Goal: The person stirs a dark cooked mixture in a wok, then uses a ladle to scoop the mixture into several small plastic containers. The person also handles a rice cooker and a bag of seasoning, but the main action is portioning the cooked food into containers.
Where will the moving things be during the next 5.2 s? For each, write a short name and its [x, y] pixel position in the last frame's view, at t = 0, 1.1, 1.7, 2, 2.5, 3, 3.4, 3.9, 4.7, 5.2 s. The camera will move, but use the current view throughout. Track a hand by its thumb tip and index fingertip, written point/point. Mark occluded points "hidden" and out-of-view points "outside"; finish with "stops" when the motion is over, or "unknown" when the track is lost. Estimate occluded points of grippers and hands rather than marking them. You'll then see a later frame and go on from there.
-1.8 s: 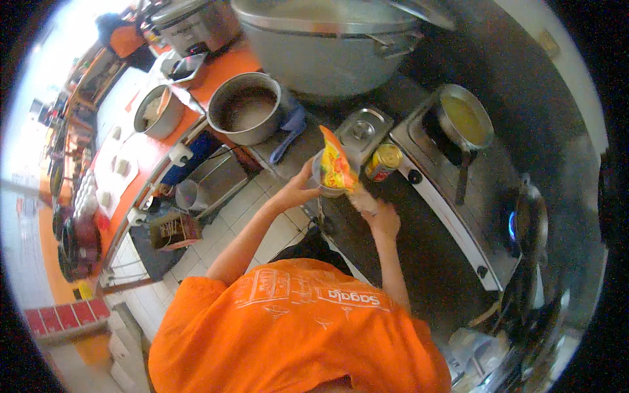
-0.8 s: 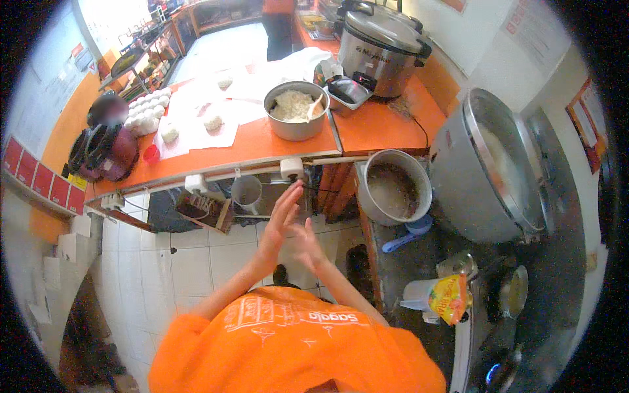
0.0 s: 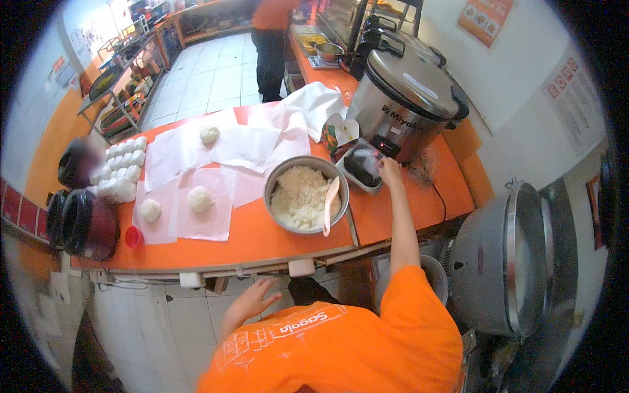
small clear plastic container: [368, 160] [351, 178] [361, 190] [369, 227] [354, 222] [328, 213] [350, 211] [312, 228] [309, 236] [285, 254]
small clear plastic container: [368, 159] [368, 159] [368, 159] [368, 159] [368, 159] [368, 159] [368, 159] [369, 165] [375, 165] [294, 247]
small clear plastic container: hidden [347, 178] [357, 192] [369, 242] hidden hidden hidden hidden hidden hidden
small clear plastic container: hidden [360, 178] [393, 179] [409, 197] [402, 208] stops
left hand: [280, 298]/[274, 282] [344, 208]/[339, 158] [363, 208]/[363, 176] [369, 229]/[377, 219] [376, 242]/[379, 239] [338, 218]/[345, 212] [349, 198]/[342, 189] [310, 221]/[316, 214] [305, 230]/[318, 214] [280, 254]/[293, 234]
right hand: [378, 166]/[381, 161] [355, 198]/[366, 156] [392, 194]/[400, 164] [401, 200]/[412, 187] [393, 208]/[408, 201] [387, 208]/[402, 198] [371, 206]/[367, 178] [378, 172]/[366, 153] [367, 187]/[370, 153] [296, 277]/[283, 221]

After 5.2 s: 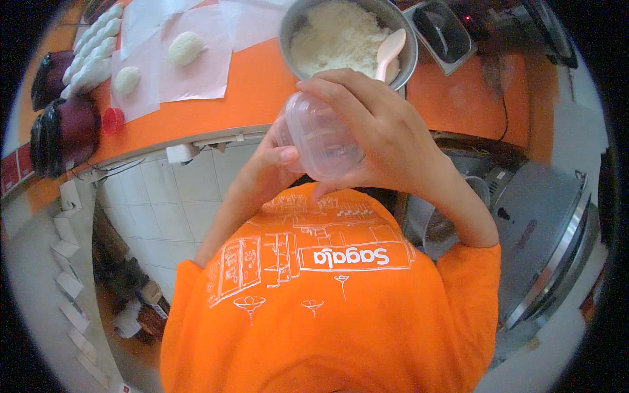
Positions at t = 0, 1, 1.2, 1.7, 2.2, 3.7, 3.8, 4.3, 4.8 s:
small clear plastic container: [307, 140] [265, 241] [271, 222] [281, 188] [274, 199] [328, 127] [338, 145] [344, 285] [354, 346]
small clear plastic container: [324, 133] [266, 237] [272, 220] [281, 185] [275, 196] [338, 126] [348, 147] [349, 293] [354, 350]
small clear plastic container: hidden hidden hidden hidden [300, 195] [472, 131] [445, 178] [356, 318] [357, 358]
small clear plastic container: [464, 98] [464, 98] [464, 98] [464, 98] [464, 98] [475, 114] [456, 155] [375, 278] [365, 337]
left hand: [296, 150]/[322, 101] [260, 240]/[272, 231] [268, 217]/[276, 215] [284, 181]/[289, 177] [282, 204]/[272, 189] [322, 127]/[330, 84] [334, 146]/[346, 100] [347, 293]/[369, 264] [347, 348]/[370, 335]
right hand: [320, 186]/[311, 87] [270, 251]/[286, 226] [316, 188]/[323, 183] [319, 124]/[325, 123] [304, 195]/[305, 197] [446, 113]/[472, 110] [417, 154]/[430, 140] [328, 288]/[363, 283] [343, 336]/[361, 336]

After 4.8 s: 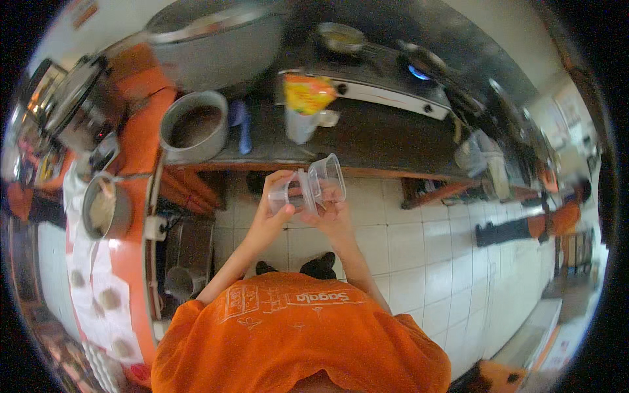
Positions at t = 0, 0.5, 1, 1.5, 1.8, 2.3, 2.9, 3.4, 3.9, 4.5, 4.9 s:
small clear plastic container: [284, 196] [380, 163] [381, 145] [381, 145] [381, 145] [383, 146] [387, 148] [390, 149] [390, 146] stops
small clear plastic container: [301, 193] [445, 233] [430, 211] [416, 145] [387, 125] stops
small clear plastic container: [319, 185] [448, 228] [434, 206] [428, 146] [408, 147] [411, 123] stops
small clear plastic container: [329, 177] [446, 224] [431, 203] [435, 145] [409, 144] [415, 149] stops
left hand: [294, 206]/[288, 174] [387, 171]/[369, 151] [423, 197]/[427, 178] [415, 143]/[413, 134] [390, 132]/[386, 117] [379, 166]/[378, 141] [386, 162]/[384, 145] [390, 162]/[384, 148] [391, 161]/[384, 145] [393, 158]/[390, 142] [394, 159]/[391, 143]
right hand: [302, 212]/[315, 185] [438, 236]/[445, 229] [424, 214]/[435, 204] [422, 154]/[424, 152] [395, 157]/[414, 152] [405, 136]/[417, 132] [442, 71]/[448, 72] [446, 62]/[445, 63] [448, 68]/[452, 71] [442, 69]/[445, 71] [442, 65]/[446, 69]

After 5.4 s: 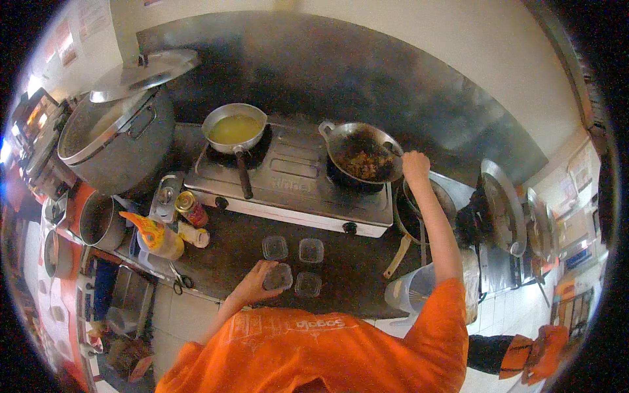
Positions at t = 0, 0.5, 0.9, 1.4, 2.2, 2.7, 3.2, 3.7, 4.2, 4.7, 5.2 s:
small clear plastic container: [278, 277] [295, 278] [290, 278] [306, 285] [345, 272] [346, 264] stops
black long-handled ladle: [394, 151] [369, 164] [379, 162] [382, 166] [399, 189] [390, 215] [375, 237] [395, 243] [404, 249] [400, 252] [396, 255]
left hand: [282, 292]/[277, 264] [295, 294]/[296, 266] [292, 294]/[294, 266] [304, 299]/[310, 273] [340, 286]/[348, 261] [359, 293]/[363, 286] [347, 300]/[348, 292] [344, 226]/[345, 235] stops
right hand: [404, 159]/[407, 162] [373, 165]/[383, 173] [385, 163]/[394, 166] [384, 169]/[394, 171] [400, 193]/[401, 202] [394, 243]/[387, 243] [383, 265]/[375, 265] [399, 272]/[392, 270] [408, 275]/[403, 273] [402, 277]/[401, 273] [401, 278]/[386, 278]

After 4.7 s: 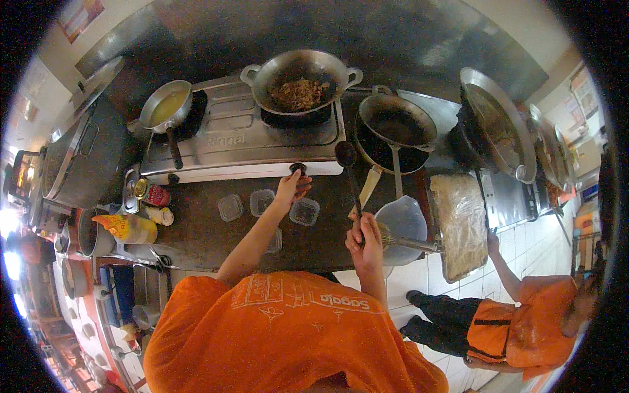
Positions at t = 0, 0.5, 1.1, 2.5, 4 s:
black long-handled ladle: [354, 189] [347, 193] [358, 196] [341, 199] [341, 204]
right hand: [362, 219]/[360, 215] [357, 221]/[340, 223] [363, 213]/[356, 212] [344, 223]/[333, 224] [346, 228]/[337, 229]

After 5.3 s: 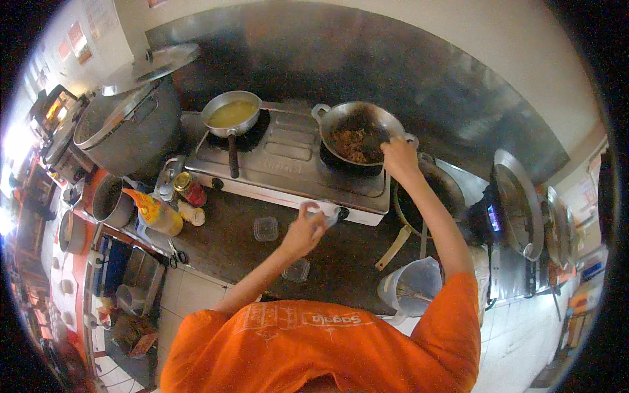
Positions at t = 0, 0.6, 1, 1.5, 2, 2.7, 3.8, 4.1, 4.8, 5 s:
small clear plastic container: [323, 213] [339, 171] [339, 169] [341, 167] [340, 169] [328, 163] [330, 162] [328, 163] [307, 172] [302, 178]
black long-handled ladle: [375, 149] [370, 153] [371, 154] [367, 156] [378, 155] [355, 152] [355, 158] [357, 159] [344, 167] [341, 177]
left hand: [323, 228]/[322, 219] [340, 175]/[319, 154] [341, 171]/[327, 156] [343, 166]/[329, 150] [341, 166]/[329, 150] [332, 168]/[322, 153] [329, 168]/[315, 150] [329, 174]/[316, 151] [311, 182]/[298, 162] [304, 186]/[291, 164]
right hand: [387, 154]/[386, 152] [381, 156]/[383, 157] [383, 158]/[385, 158] [388, 158]/[387, 155] [399, 161]/[396, 156] [374, 163]/[369, 156] [377, 163]/[376, 160] [378, 161]/[377, 160] [366, 173]/[366, 166] [358, 195]/[356, 187]

